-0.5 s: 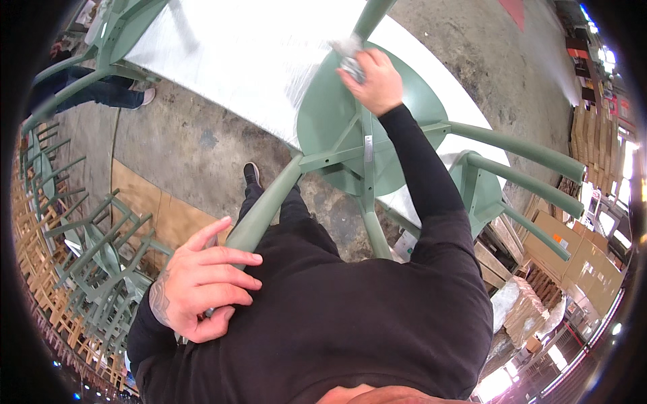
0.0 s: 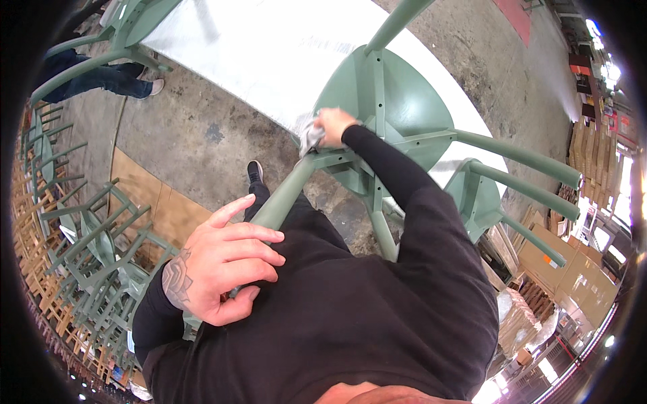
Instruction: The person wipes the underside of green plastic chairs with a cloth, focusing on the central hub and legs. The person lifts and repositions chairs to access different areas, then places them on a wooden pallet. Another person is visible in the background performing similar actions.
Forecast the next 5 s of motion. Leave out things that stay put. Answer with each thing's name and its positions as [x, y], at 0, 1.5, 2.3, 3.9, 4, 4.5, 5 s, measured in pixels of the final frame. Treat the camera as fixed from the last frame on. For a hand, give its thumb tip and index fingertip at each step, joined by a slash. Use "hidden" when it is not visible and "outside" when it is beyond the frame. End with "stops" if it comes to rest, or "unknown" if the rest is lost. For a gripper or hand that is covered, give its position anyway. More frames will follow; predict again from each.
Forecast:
gray-white wiping cloth: [308, 132] [322, 201] [446, 145] [385, 116] [384, 86] [248, 62] [242, 143]
left hand: [246, 290]/[264, 280] [232, 281]/[251, 272] [236, 282]/[244, 272] [141, 203]/[147, 216] [137, 191]/[143, 203] [159, 203]/[162, 215] [124, 162]/[127, 162]
right hand: [321, 135]/[318, 122] [338, 192]/[335, 171] [431, 139]/[443, 139] [406, 89]/[396, 74] [407, 33]/[392, 21] [218, 68]/[239, 54] [222, 139]/[240, 135]

